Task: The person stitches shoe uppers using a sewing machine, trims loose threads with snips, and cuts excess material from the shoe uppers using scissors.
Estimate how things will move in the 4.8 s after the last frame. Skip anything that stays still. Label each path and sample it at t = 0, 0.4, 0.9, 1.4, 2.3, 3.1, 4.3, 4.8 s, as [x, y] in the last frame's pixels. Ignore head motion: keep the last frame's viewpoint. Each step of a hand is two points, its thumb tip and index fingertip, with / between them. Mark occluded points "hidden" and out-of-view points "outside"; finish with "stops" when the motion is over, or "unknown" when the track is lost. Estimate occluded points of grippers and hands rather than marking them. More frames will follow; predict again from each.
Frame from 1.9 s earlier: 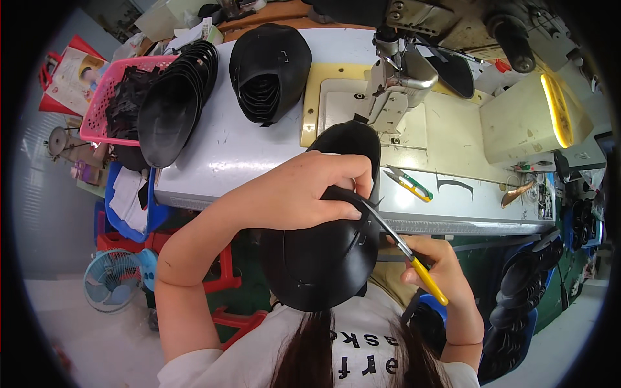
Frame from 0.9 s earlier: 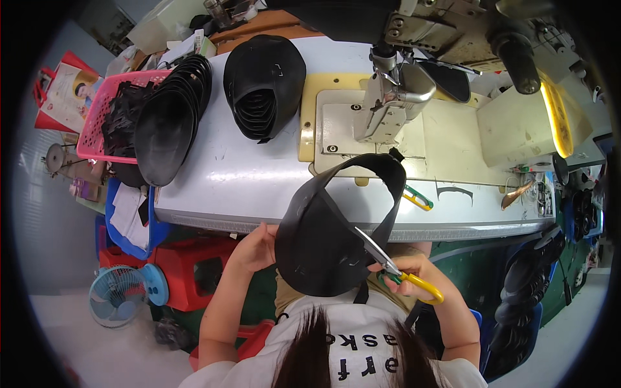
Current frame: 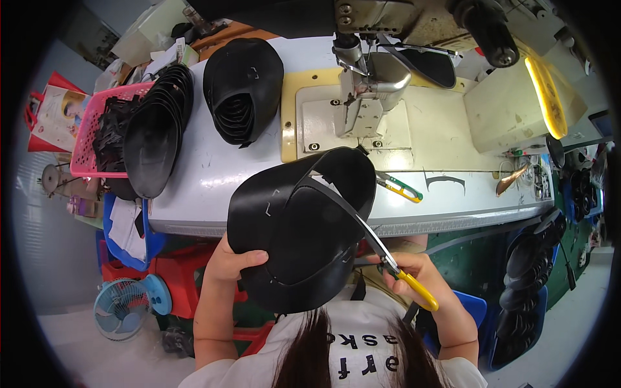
yellow and green handled scissors: [392, 267] [393, 265] [390, 267] [390, 269] [388, 275] [394, 277] [414, 278] [418, 287]
black leather shoe upper: [301, 230] [296, 229] [300, 232] [296, 232] hidden [312, 223] [321, 239] [311, 258]
right hand: [386, 295]/[371, 259] [387, 292]/[377, 259] [380, 295]/[367, 263] [382, 295]/[372, 264] [382, 301]/[370, 270] [388, 303]/[374, 275] [406, 309]/[405, 273] [414, 315]/[409, 279]

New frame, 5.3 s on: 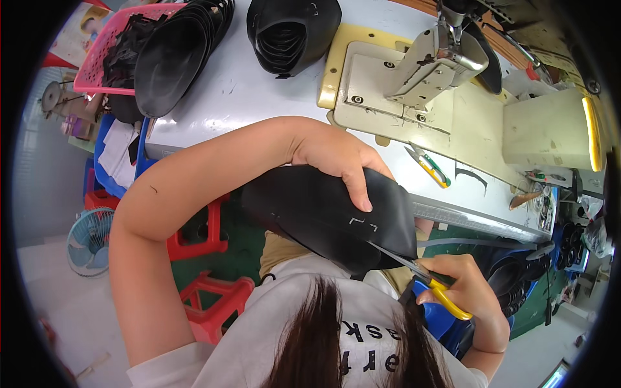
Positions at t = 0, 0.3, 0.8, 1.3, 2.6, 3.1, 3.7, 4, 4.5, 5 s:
yellow and green handled scissors: [424, 275] [413, 278] [424, 250] [406, 230] [414, 226] [430, 197] [418, 173] [418, 174] [428, 174] [397, 205]
black leather shoe upper: [330, 217] [328, 221] [337, 168] [356, 161] [353, 166] [335, 188] [201, 166] [143, 69] [163, 68] [163, 68]
black leather shoe upper: [294, 23] [294, 23] [294, 23] [294, 23] [294, 23] [294, 23] [294, 23] [294, 23] [294, 23] [304, 65]
left hand: [364, 216]/[384, 204] [385, 217]/[377, 219] [319, 197]/[342, 141] [346, 188]/[356, 159] [361, 202]/[363, 150] [273, 159]/[301, 166] [132, 139]/[152, 111] [148, 77]/[142, 68] [255, 31]/[241, 21] [280, 73]/[290, 67]
right hand: [414, 304]/[416, 267] [409, 305]/[409, 268] [402, 282]/[418, 228] [380, 256]/[402, 203] [384, 243]/[414, 200] [404, 202]/[432, 169] [418, 193]/[428, 164] [421, 184]/[428, 160] [431, 188]/[436, 161] [373, 221]/[398, 176]

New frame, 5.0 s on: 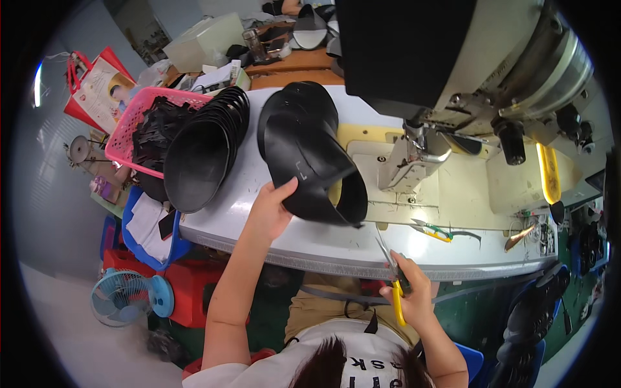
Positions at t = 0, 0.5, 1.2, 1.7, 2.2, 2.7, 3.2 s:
yellow and green handled scissors: [396, 275] [400, 281] [406, 295] [408, 296] [413, 303] [414, 308] [406, 292]
black leather shoe upper: [312, 170] [330, 205] [359, 229] [361, 234] [363, 238] [358, 239] [351, 229]
left hand: [294, 179]/[301, 172] [326, 224]/[326, 195] [370, 245]/[367, 224] [373, 247]/[371, 231] [378, 266]/[379, 245] [375, 277]/[380, 260] [259, 244]/[256, 231]
right hand: [378, 290]/[395, 253] [382, 302]/[396, 263] [389, 316]/[396, 281] [392, 318]/[393, 286] [397, 327]/[401, 291] [403, 335]/[395, 299] [399, 310]/[407, 279]

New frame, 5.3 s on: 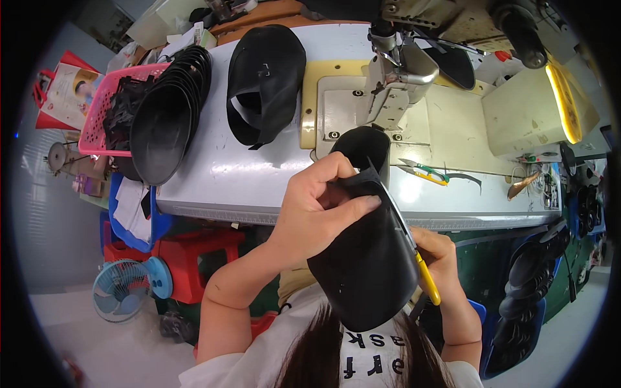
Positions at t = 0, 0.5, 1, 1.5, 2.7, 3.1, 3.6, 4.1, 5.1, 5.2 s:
yellow and green handled scissors: [415, 250] [419, 258] [421, 260] [422, 262] [412, 262] [411, 263] [411, 263] [412, 262] [409, 280] [406, 279]
black leather shoe upper: [363, 242] [359, 243] [356, 225] [359, 222] [318, 208] [311, 208] [317, 212] [320, 211] [324, 219] [328, 222]
left hand: [374, 202]/[359, 197] [367, 212]/[356, 203] [366, 214]/[357, 201] [364, 229]/[370, 201] [287, 218]/[286, 178] [279, 214]/[277, 179] [288, 222]/[286, 193] [291, 228]/[292, 201] [316, 214]/[337, 189] [324, 213]/[340, 188]
right hand: [394, 263]/[394, 230] [403, 265]/[401, 239] [407, 277]/[406, 244] [410, 284]/[411, 251] [403, 291]/[386, 253] [398, 290]/[392, 254] [399, 292]/[391, 257] [399, 290]/[393, 256] [399, 311]/[397, 275] [395, 311]/[395, 274]

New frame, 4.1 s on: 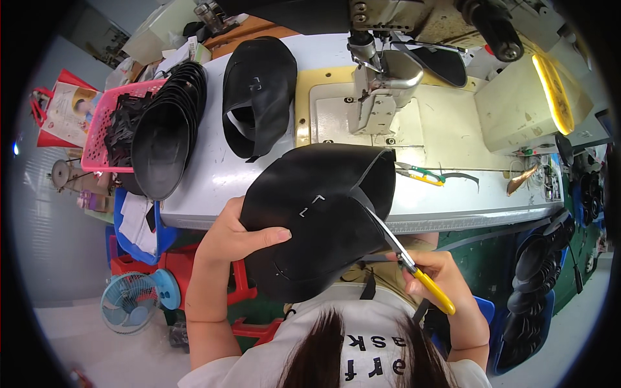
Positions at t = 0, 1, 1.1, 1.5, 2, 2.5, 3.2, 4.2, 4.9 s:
yellow and green handled scissors: [409, 265] [408, 282] [405, 282] [421, 283] [425, 285] [412, 292] [394, 255] [399, 258] [401, 255]
black leather shoe upper: [315, 219] [319, 227] [323, 230] [319, 240] [315, 253] [313, 261] [314, 202] [332, 203] [340, 208]
left hand: [288, 237]/[288, 210] [310, 222]/[331, 197] [317, 221]/[334, 196] [331, 231]/[350, 205] [345, 241]/[366, 224] [355, 273]/[355, 270] [310, 218]/[309, 195] [355, 232]/[347, 185] [368, 237]/[367, 201]
right hand: [397, 292]/[391, 259] [398, 313]/[396, 277] [394, 314]/[394, 277] [413, 312]/[409, 273] [426, 317]/[416, 277] [417, 317]/[406, 280] [375, 277]/[384, 227] [372, 285]/[390, 231] [374, 278]/[397, 225]

